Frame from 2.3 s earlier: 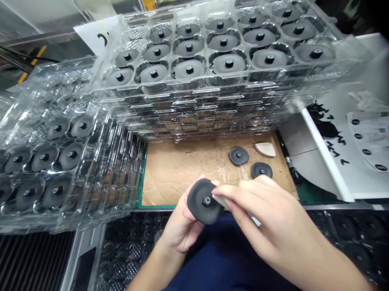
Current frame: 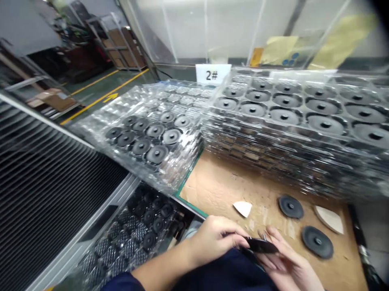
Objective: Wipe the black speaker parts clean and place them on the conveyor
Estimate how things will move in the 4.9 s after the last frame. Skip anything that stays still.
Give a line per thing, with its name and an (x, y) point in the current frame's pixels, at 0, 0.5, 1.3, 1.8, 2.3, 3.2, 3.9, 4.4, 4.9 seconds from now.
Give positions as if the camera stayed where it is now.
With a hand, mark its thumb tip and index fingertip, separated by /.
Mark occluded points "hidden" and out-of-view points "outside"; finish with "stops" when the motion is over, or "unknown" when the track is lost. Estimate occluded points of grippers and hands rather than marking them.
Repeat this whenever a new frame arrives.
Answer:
black oval speaker part: (261, 245) (138, 233) hidden hidden hidden hidden hidden hidden hidden
white triangular sponge: (243, 209) (243, 209) (243, 209) (243, 209) (243, 209) (241, 206) (242, 201) (246, 211) (256, 212)
black oval speaker part: hidden hidden hidden hidden hidden (227, 188) (230, 180) (235, 186) (244, 191)
left hand: (251, 242)/(254, 245) (139, 229)/(140, 221) (119, 235)/(127, 232) (218, 199)/(226, 196) unknown
right hand: (271, 239)/(266, 236) (222, 257)/(223, 243) (227, 251)/(230, 244) unknown

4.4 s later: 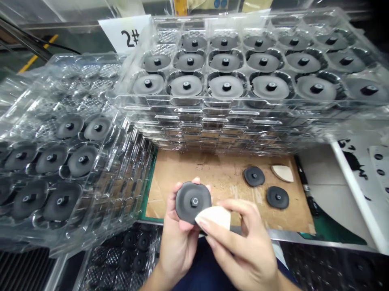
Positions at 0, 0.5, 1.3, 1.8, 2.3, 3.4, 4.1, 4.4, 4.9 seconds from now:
white triangular sponge: (215, 218) (224, 216) (236, 201) stops
black oval speaker part: (193, 203) (205, 204) (220, 183) (235, 185) (224, 187) hidden hidden hidden hidden
black oval speaker part: (352, 162) (352, 162) (352, 162) (352, 162) (352, 162) (352, 162) (352, 162) (379, 164) (259, 216)
left hand: (193, 214)/(182, 185) (213, 214)/(193, 185) (209, 186)/(204, 171) (226, 189)/(218, 170) (213, 188)/(211, 171) (297, 237)/(296, 235) (278, 238)/(273, 228) (258, 225)/(258, 220) (261, 239)/(258, 198)
right hand: (218, 212)/(204, 204) (232, 216)/(218, 208) unknown

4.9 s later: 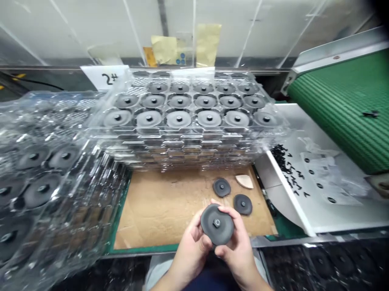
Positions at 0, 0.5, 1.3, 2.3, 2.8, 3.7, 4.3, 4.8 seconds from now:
white triangular sponge: (208, 216) (208, 216) (199, 203) (219, 214) (204, 194) (180, 218) (185, 203) (209, 235)
black oval speaker part: (217, 224) (170, 219) (187, 215) (207, 224) (199, 217) (186, 206) (188, 227) hidden
left hand: (207, 240)/(214, 207) (156, 227)/(168, 205) (182, 220)/(185, 204) (212, 226)/(207, 202) unknown
right hand: (219, 255)/(218, 209) (204, 229)/(202, 209) (200, 211)/(192, 203) (224, 219)/(213, 218) (213, 204)/(201, 201) (190, 213)/(178, 205) (196, 218)/(182, 213) (228, 223)/(209, 227)

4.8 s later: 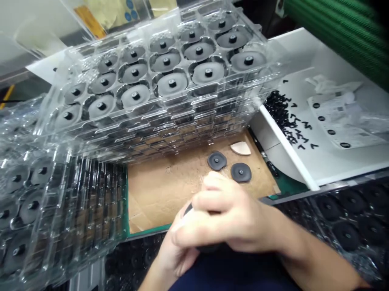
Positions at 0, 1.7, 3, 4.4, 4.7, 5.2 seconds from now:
white triangular sponge: (181, 224) (153, 194) (181, 204) (155, 264) outside (163, 268)
black oval speaker part: hidden hidden (164, 203) (136, 240) (115, 272) (132, 267)
right hand: (201, 208)/(184, 215) (157, 197)/(148, 200) (188, 200)/(177, 197) (165, 252)/(145, 250) (148, 289)/outside (171, 267)/(144, 270)

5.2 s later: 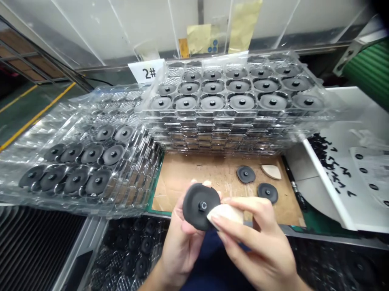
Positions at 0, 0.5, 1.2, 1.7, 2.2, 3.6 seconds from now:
white triangular sponge: (226, 215) (239, 202) (233, 202) (240, 204) (238, 190) (204, 185)
black oval speaker part: (201, 207) (217, 210) (217, 217) (209, 203) (208, 201) (209, 205)
left hand: (194, 213)/(197, 182) (208, 212)/(219, 191) (213, 210)/(233, 207) (203, 208)/(213, 188) (199, 202)/(211, 184) (216, 207)/(214, 189)
right hand: (229, 218)/(215, 210) (239, 210)/(224, 207) (234, 211)/(218, 211) (243, 215)/(233, 207) (235, 194)/(228, 183) (217, 200)/(204, 196)

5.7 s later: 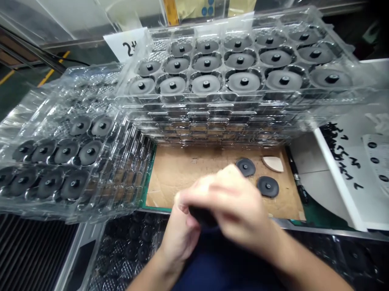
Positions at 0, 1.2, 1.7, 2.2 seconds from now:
white triangular sponge: hidden (195, 185) (201, 179) (207, 190)
black oval speaker part: (204, 213) (192, 203) (189, 221) (182, 215)
left hand: (203, 213)/(205, 183) (183, 212)/(189, 186) (173, 228)/(198, 198) (159, 211)/(191, 196)
right hand: (204, 194)/(185, 199) (204, 196)/(192, 195) (203, 182)/(190, 183) (218, 188)/(211, 187)

